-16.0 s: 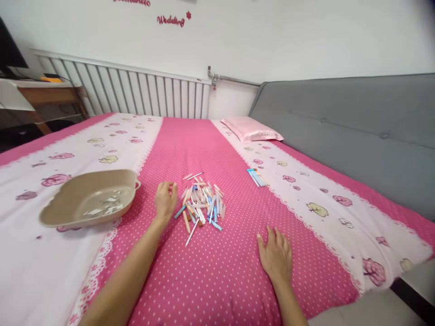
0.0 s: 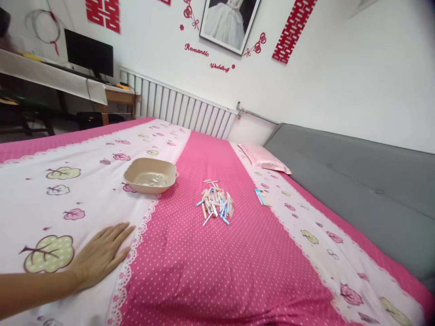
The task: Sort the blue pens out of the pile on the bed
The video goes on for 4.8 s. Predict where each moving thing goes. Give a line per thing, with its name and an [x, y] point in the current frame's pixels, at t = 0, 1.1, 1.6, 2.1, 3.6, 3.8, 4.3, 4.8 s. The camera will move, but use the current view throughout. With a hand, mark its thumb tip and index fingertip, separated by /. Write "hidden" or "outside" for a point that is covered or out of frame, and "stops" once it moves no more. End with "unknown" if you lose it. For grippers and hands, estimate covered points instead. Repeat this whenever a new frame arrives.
pile of pastel pens and pen parts: [216, 203] [216, 203] [216, 203] [216, 203] [219, 204] [223, 205] [228, 206] [226, 203]
left hand: [129, 249]/[135, 228] [131, 249]/[136, 228] [149, 232]/[148, 212] [206, 193]/[199, 188] [220, 190]/[218, 189] [223, 195]/[219, 197] [217, 208]/[220, 204] [203, 202]/[202, 203]

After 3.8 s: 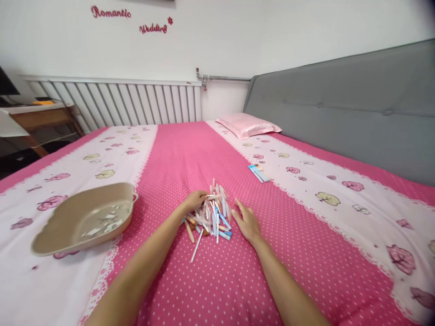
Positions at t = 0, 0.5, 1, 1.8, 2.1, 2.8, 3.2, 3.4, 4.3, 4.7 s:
pile of pastel pens and pen parts: [212, 215] [216, 225] [205, 225] stops
white pen refill: [217, 228] [217, 228] [217, 228] [217, 228] [223, 249] [220, 251] [231, 220] [244, 217] [242, 224] [234, 227]
pale lavender-blue pen barrel: hidden hidden hidden hidden hidden [192, 219] [198, 224] [200, 226] [214, 237] [215, 238]
left hand: [210, 197]/[206, 200] [205, 224]/[208, 215] [184, 223]/[185, 223] [201, 230]/[195, 228] [200, 228]/[191, 228] [195, 225]/[194, 214] [201, 235]/[207, 224] [205, 238]/[213, 229] [212, 245]/[221, 235] [212, 246]/[221, 235]
right hand: [234, 210]/[235, 198] [232, 235]/[230, 218] [240, 230]/[238, 224] [234, 237]/[231, 232] [227, 250]/[221, 243] [226, 244]/[220, 242] [234, 233]/[232, 227] [236, 230]/[244, 212] [232, 235]/[255, 209] [231, 238]/[244, 213]

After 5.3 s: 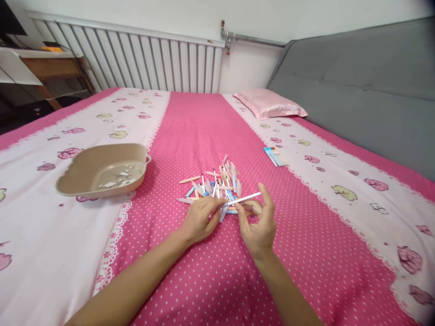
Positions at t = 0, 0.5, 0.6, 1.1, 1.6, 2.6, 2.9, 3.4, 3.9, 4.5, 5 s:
white pen refill: [244, 198] [226, 201] [226, 199] [193, 180] [184, 179] [192, 196] [192, 195] [187, 187] [186, 191] [209, 199] [219, 210]
pale lavender-blue pen barrel: [222, 206] [220, 203] [220, 202] [189, 186] [181, 184] [187, 198] [187, 197] [181, 192] [182, 193] [202, 204] [212, 213]
bright blue pen cap: [190, 192] [190, 192] [190, 192] [190, 192] [190, 192] [190, 192] [190, 192] [190, 192] [190, 192] [220, 198] [230, 206]
left hand: [220, 212]/[228, 203] [217, 209]/[225, 200] [216, 208]/[223, 198] [190, 189]/[195, 183] [182, 185]/[185, 186] [196, 202]/[194, 206] [198, 201]/[200, 201] [189, 192]/[186, 194] [189, 197]/[182, 203] [214, 207]/[212, 212] [223, 217]/[224, 215]
right hand: [240, 207]/[260, 185] [234, 212]/[228, 192] [234, 210]/[231, 190] [240, 208]/[242, 197] [233, 214]/[231, 199] [233, 215]/[230, 199] [233, 215]/[230, 199] [233, 215]/[230, 199] [233, 215]/[230, 199] [238, 205]/[231, 195] [227, 210]/[228, 207]

